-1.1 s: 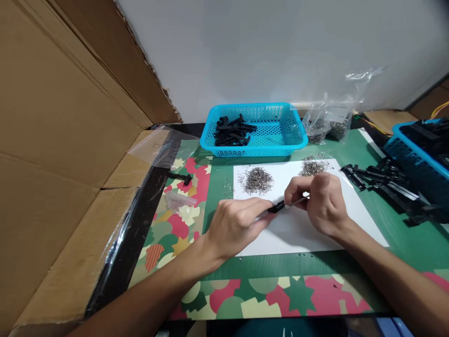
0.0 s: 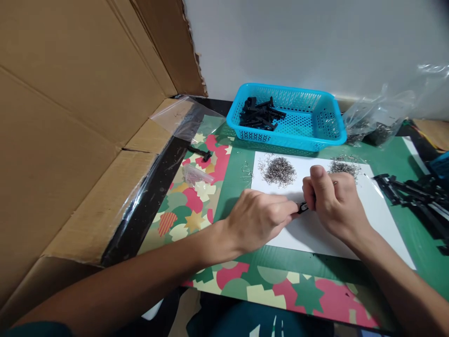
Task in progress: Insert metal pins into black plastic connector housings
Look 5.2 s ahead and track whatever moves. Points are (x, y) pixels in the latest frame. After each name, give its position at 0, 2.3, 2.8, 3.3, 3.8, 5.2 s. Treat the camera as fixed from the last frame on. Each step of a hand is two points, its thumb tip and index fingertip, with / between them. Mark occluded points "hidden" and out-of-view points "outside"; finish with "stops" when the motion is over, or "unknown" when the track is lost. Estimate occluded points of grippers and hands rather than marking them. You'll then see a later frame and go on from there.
black plastic connector housing: hidden hidden hidden (272, 82) (304, 143) (301, 173)
thin metal insertion tool: hidden (325, 179) (344, 180) hidden hidden hidden
left hand: (293, 211)/(292, 215) outside/(407, 137) (280, 117)/(274, 108) (285, 64)/(276, 74) (299, 137)/(288, 146) (304, 188)/(303, 191)
right hand: (309, 165)/(314, 214) (359, 140)/(321, 179) (386, 140)/(320, 168) (389, 130)/(356, 160) (336, 180)/(316, 176) (310, 189)/(307, 190)

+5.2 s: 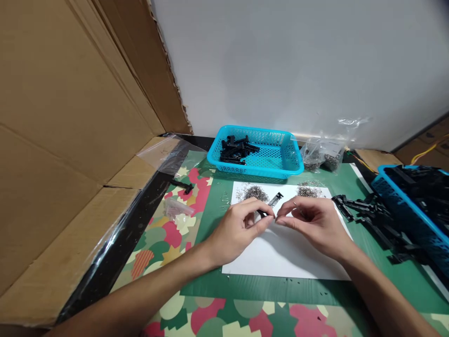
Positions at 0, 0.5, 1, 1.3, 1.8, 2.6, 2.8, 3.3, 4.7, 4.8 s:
black plastic connector housing: (272, 203) (272, 204) (268, 202) (273, 210) (275, 219) (275, 218) (276, 218) (275, 219) (282, 224) (282, 224)
left hand: (274, 217)/(275, 219) (272, 217)/(272, 221) (270, 211)/(273, 211) (272, 218)/(277, 207) (277, 231)/(281, 217) (276, 225)/(279, 215) (276, 227)/(280, 217) (276, 227)/(281, 217) (281, 239)/(284, 225) (280, 239)/(283, 226)
right hand: (277, 218)/(277, 218) (276, 217)/(278, 218) (276, 217)/(279, 221) (287, 211)/(293, 219) (286, 214)/(287, 221) (285, 212)/(296, 223) (286, 214)/(298, 222) (284, 214)/(297, 223) (297, 185)/(296, 222) (294, 186)/(296, 223)

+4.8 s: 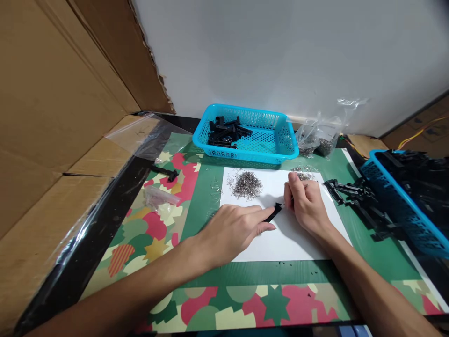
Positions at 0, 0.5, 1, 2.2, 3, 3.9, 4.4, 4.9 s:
black plastic connector housing: (274, 212) (274, 211) (271, 211) (249, 176) (246, 177) (260, 191) stops
left hand: (272, 226)/(275, 213) (271, 225)/(275, 211) (266, 223)/(273, 214) (246, 188)/(252, 191) (250, 185)/(257, 195) (266, 206)/(270, 209) (264, 200)/(270, 202) (266, 200)/(262, 211)
right hand: (288, 172)/(288, 209) (289, 174)/(289, 210) (285, 173)/(286, 209) (273, 193)/(274, 199) (274, 197)/(271, 197) (272, 203)/(271, 208) (274, 199)/(270, 200) (275, 209)/(264, 209)

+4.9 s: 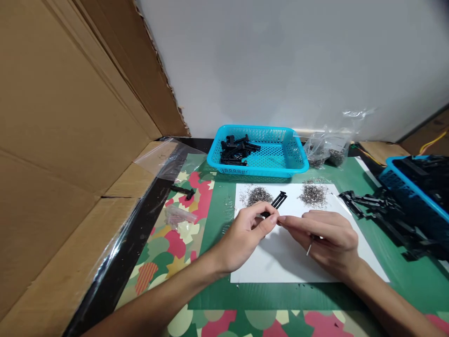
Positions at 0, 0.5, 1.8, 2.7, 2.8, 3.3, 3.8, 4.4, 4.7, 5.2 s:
black plastic connector housing: (276, 203) (271, 199) (281, 205) (286, 212) (289, 214) (286, 216) (288, 239) (292, 246) (290, 243) (301, 240)
thin metal insertion tool: (310, 246) (311, 237) (316, 251) (310, 243) (310, 242) hidden hidden hidden hidden (326, 221)
left hand: (282, 216)/(279, 227) (277, 214)/(278, 221) (287, 225)/(278, 193) (279, 217)/(291, 207) (278, 217)/(292, 212) (275, 223)/(276, 215) (283, 242)/(284, 241) (283, 242)/(283, 253) (275, 241)/(287, 250) (290, 246)/(290, 243)
right hand: (292, 225)/(281, 225) (288, 219)/(281, 219) (293, 223)/(288, 227) (293, 222)/(283, 225) (297, 220)/(285, 224) (294, 216)/(286, 212) (303, 204)/(304, 246) (290, 209)/(301, 250) (291, 214)/(302, 255) (327, 191)/(317, 232)

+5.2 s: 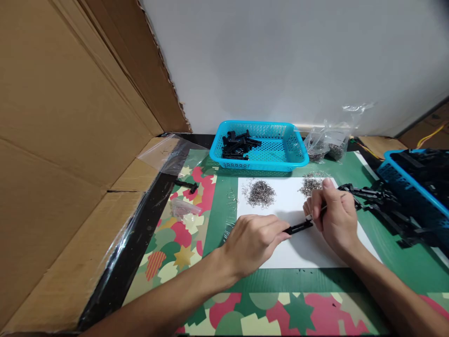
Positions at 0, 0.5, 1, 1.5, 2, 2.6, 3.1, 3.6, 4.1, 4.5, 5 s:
black plastic connector housing: (299, 227) (298, 213) (306, 190) (387, 196) hidden hidden hidden hidden hidden hidden hidden
black plastic connector housing: hidden hidden hidden hidden hidden (249, 151) (297, 215) (279, 207) (281, 213) (283, 213) (288, 209)
thin metal insertion tool: (323, 209) hidden hidden hidden (245, 139) (266, 123) (286, 179) hidden hidden hidden hidden
left hand: (289, 233)/(288, 231) (282, 219)/(286, 212) (270, 207)/(281, 192) (267, 229)/(287, 224) (277, 237)/(280, 239) (265, 228)/(276, 230) (285, 225)/(275, 185) (280, 211)/(278, 208) (287, 217)/(284, 214) (287, 218)/(286, 214) (288, 210)/(278, 211)
right hand: (324, 180)/(314, 219) (309, 186)/(297, 201) (312, 189)/(308, 195) (367, 195)/(365, 185) (237, 151)/(239, 161) (253, 143)/(249, 143) (280, 204)/(281, 200) (339, 155)/(308, 158) (333, 165)/(313, 181) (301, 186)/(301, 186) (302, 182)/(301, 186)

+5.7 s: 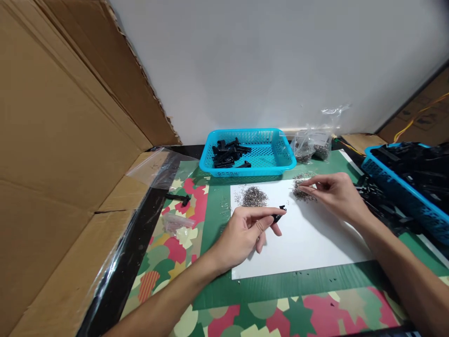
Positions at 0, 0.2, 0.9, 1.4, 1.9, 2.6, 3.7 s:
black plastic connector housing: (278, 215) (274, 205) (271, 197) (270, 199) (269, 200) (265, 213) (263, 198)
left hand: (276, 216)/(283, 216) (273, 209)/(276, 214) (270, 204)/(269, 210) (271, 207)/(268, 214) (271, 207)/(271, 213) (277, 213)/(273, 224) (269, 211)/(270, 200)
right hand: (300, 184)/(300, 185) (296, 185)/(297, 187) (292, 189)/(291, 190) (289, 200)/(291, 201) (287, 204)/(288, 208) (273, 220)/(275, 221) (280, 200)/(280, 206)

